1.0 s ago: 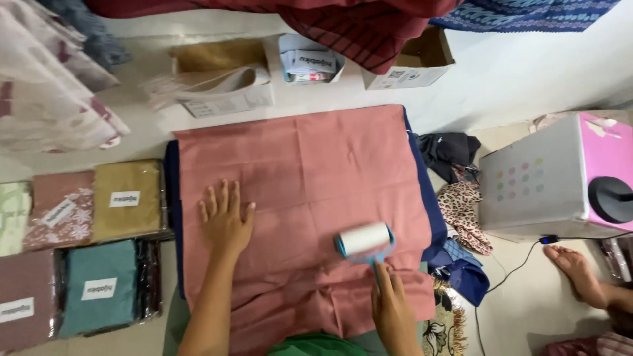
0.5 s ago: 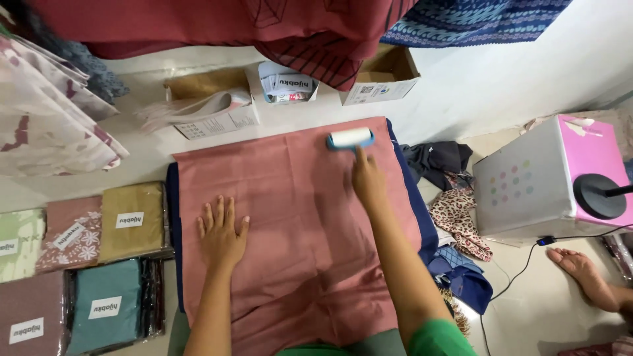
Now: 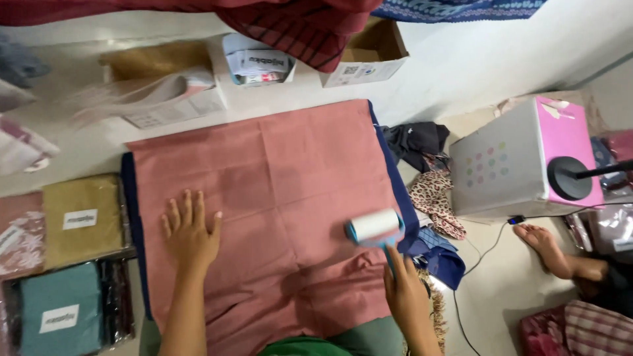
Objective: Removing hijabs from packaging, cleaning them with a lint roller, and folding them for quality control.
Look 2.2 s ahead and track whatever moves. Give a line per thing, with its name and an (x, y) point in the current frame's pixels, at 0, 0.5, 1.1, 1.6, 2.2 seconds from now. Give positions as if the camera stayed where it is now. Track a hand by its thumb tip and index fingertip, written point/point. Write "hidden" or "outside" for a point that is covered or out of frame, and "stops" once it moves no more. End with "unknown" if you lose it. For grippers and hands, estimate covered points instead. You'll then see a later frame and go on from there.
blue lint roller with white roll: (377, 231) (363, 114) (404, 222) (384, 14) (388, 45)
left hand: (219, 216)/(198, 193) (222, 215)/(203, 192) (225, 214)/(203, 191) (140, 255)/(114, 238) (156, 302)/(161, 307)
right hand: (385, 272)/(389, 246) (370, 136)/(371, 121) (410, 263)/(416, 240) (416, 71)/(418, 39) (419, 204)/(417, 210)

